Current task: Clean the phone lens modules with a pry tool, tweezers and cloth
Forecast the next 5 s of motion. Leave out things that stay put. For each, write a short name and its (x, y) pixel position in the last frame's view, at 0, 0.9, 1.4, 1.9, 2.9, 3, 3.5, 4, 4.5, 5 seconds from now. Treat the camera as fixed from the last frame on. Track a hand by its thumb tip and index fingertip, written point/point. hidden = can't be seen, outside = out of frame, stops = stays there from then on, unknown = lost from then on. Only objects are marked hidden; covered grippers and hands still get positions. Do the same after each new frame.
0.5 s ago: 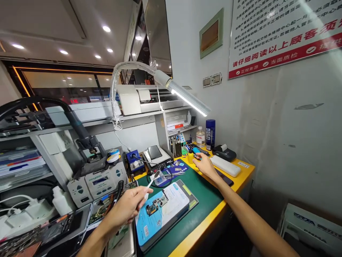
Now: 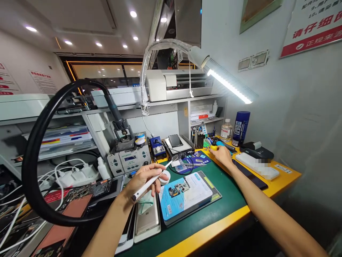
white and gray toothbrush: (152, 180) (150, 168) (147, 168) (152, 170) (154, 167) (158, 165) (172, 158) (172, 162) (183, 165) (183, 167)
yellow squeeze bottle: (214, 148) (203, 154) (201, 160) (202, 160) (206, 154) (207, 154) (208, 152) (205, 152) (202, 160) (201, 169)
left hand: (163, 169)/(165, 169) (157, 167)/(156, 164) (151, 165)/(152, 165) (154, 166)/(155, 165) (159, 168)/(159, 162) (163, 165)/(163, 160) (178, 157)/(176, 154) (177, 162)/(176, 158) (187, 168)/(188, 169) (186, 168)/(188, 167)
right hand: (211, 148)/(213, 146) (203, 153)/(200, 154) (199, 155)/(197, 159) (201, 155)/(199, 158) (205, 149)/(204, 152) (205, 149)/(203, 152) (206, 147)/(204, 151) (204, 147)/(203, 151) (200, 153)/(203, 161) (198, 163)/(203, 167)

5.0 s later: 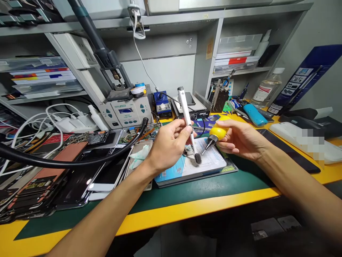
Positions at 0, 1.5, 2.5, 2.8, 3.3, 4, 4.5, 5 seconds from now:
white and gray toothbrush: (189, 126) (195, 123) (206, 121) (207, 122) (208, 122) (209, 122) (208, 123) (218, 124)
yellow squeeze bottle: (218, 132) (221, 130) (223, 128) stops
left hand: (194, 127)/(197, 127) (200, 131)/(198, 133) (209, 132)/(208, 129) (212, 133)/(209, 128) (212, 133)/(211, 127) (214, 134)/(212, 127) (210, 133)/(211, 131) (215, 142)/(216, 131)

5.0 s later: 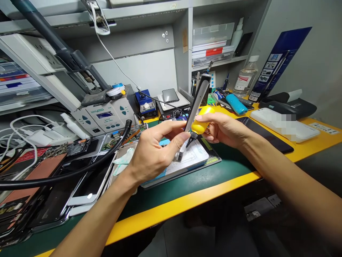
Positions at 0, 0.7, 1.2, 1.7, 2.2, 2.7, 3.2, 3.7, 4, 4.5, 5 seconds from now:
white and gray toothbrush: (191, 119) (204, 127) (208, 126) (205, 129) stops
yellow squeeze bottle: (203, 121) (204, 117) stops
left hand: (190, 137)/(192, 126) (196, 143)/(206, 135) (199, 142)/(209, 136) (199, 142)/(207, 136) stops
right hand: (194, 119)/(198, 127) (194, 120)/(199, 129) (194, 121)/(199, 128) (194, 120)/(201, 129) (194, 121)/(204, 130) (195, 122)/(203, 129) (195, 120)/(204, 128) (196, 120)/(204, 129) (196, 121)/(203, 128) (196, 121)/(208, 129) (196, 119)/(203, 130)

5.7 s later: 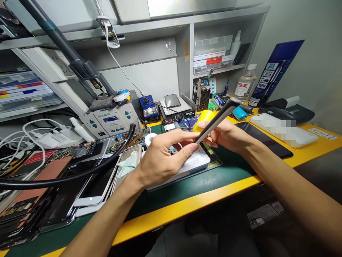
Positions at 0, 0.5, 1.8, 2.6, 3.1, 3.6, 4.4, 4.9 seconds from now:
white and gray toothbrush: (205, 133) (205, 133) (159, 115) (154, 116) (153, 116) (167, 124) (194, 137) (193, 141)
yellow squeeze bottle: (204, 120) (203, 120) (219, 107) (223, 113) (220, 114) (218, 111) stops
left hand: (199, 146)/(207, 139) (198, 146)/(207, 139) (163, 117)/(170, 112) (156, 119)/(160, 116) (157, 122)/(160, 118) (165, 132)/(170, 128) (144, 131)/(145, 133) (149, 165)/(158, 162)
right hand: (197, 126)/(205, 135) (197, 128)/(204, 135) (221, 102)/(215, 107) (221, 107)/(224, 105) (219, 101)/(226, 98) (180, 84)/(181, 86) (197, 138)/(204, 141) (200, 143)/(208, 144)

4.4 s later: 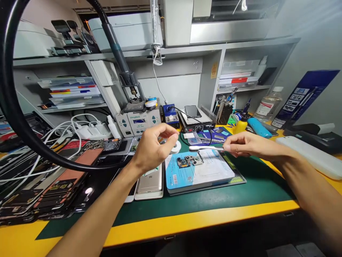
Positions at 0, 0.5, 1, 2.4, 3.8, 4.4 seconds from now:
white and gray toothbrush: (219, 149) (216, 153) (214, 155) stops
left hand: (178, 137)/(178, 139) (178, 169)/(185, 167) (183, 182)/(194, 173) (188, 185)/(198, 168) (188, 185)/(195, 173) (188, 184)/(196, 173)

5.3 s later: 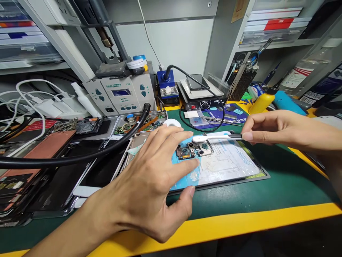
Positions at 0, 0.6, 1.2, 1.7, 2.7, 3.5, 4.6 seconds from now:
white and gray toothbrush: (230, 137) (223, 136) (220, 138) (220, 139) (221, 136) (222, 135) (219, 138)
left hand: (186, 186)/(196, 170) (173, 177)/(181, 163) (176, 179)/(183, 167) (176, 178)/(185, 168) (185, 182)/(196, 156) stops
right hand: (244, 139)/(248, 141) (237, 138)/(239, 141) (235, 141)/(236, 143) (233, 140)/(237, 143) (236, 138)/(236, 142) (238, 139)/(238, 141) (235, 141)/(234, 143)

